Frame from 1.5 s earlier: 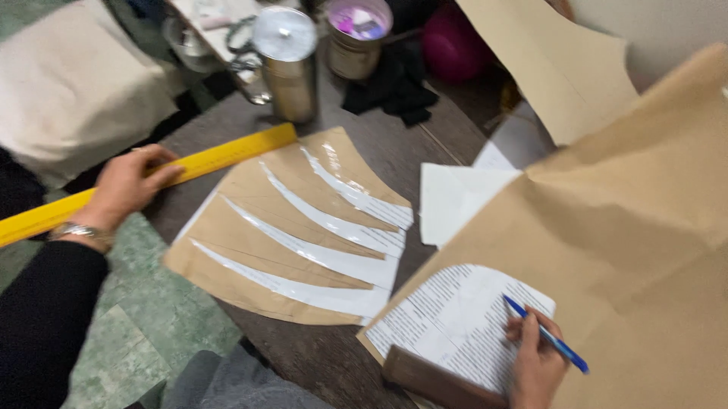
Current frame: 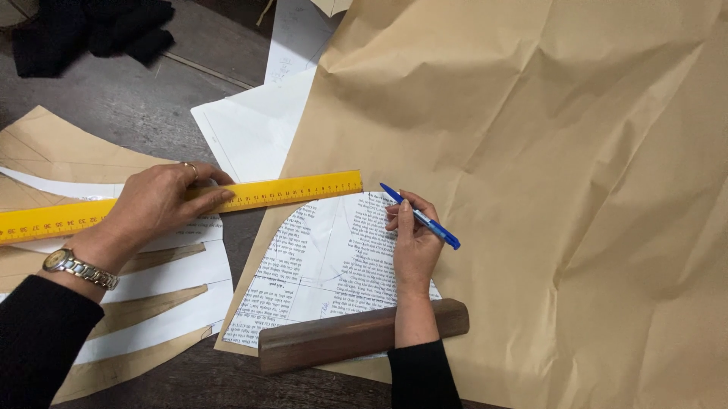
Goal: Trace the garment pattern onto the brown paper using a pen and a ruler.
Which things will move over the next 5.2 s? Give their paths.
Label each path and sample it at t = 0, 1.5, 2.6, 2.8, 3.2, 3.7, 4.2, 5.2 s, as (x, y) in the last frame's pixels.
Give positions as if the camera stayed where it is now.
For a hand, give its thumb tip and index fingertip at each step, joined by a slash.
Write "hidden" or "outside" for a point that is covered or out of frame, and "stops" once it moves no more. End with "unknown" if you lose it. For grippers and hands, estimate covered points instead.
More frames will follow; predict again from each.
yellow ruler: (154, 209) (131, 213) (129, 212) (129, 212) (124, 244) (120, 300) (119, 303) (106, 334)
blue ballpoint pen: (420, 216) (365, 225) (364, 223) (363, 224) (364, 223) (369, 221) (360, 224) (327, 236)
left hand: (228, 194)/(226, 188) (227, 195)/(229, 182) (227, 194)/(230, 183) (226, 195)/(230, 183) (199, 208)/(204, 193) (179, 266)/(190, 240) (179, 269)/(191, 245) (148, 295)/(156, 268)
right hand: (404, 203)/(401, 195) (349, 218)/(342, 207) (347, 217)/(340, 205) (348, 218)/(341, 206) (348, 216)/(340, 205) (346, 216)/(342, 207) (338, 218)/(332, 211) (303, 234)/(296, 225)

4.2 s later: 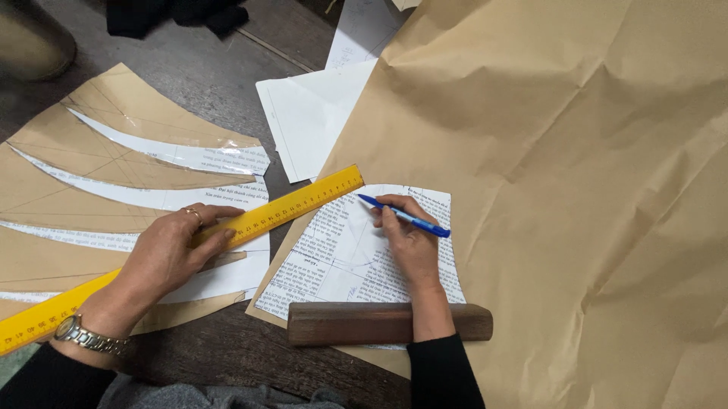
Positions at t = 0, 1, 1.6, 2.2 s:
yellow ruler: (171, 257) (156, 283) (160, 305) (160, 313)
blue ballpoint pen: (404, 216) (371, 223) (458, 218) (402, 226)
left hand: (227, 234)/(239, 214) (197, 254)/(205, 230) (184, 285)/(192, 259) (185, 287)/(197, 261)
right hand: (383, 207)/(378, 200) (349, 217)/(342, 209) (438, 210)/(437, 200) (392, 218)/(378, 208)

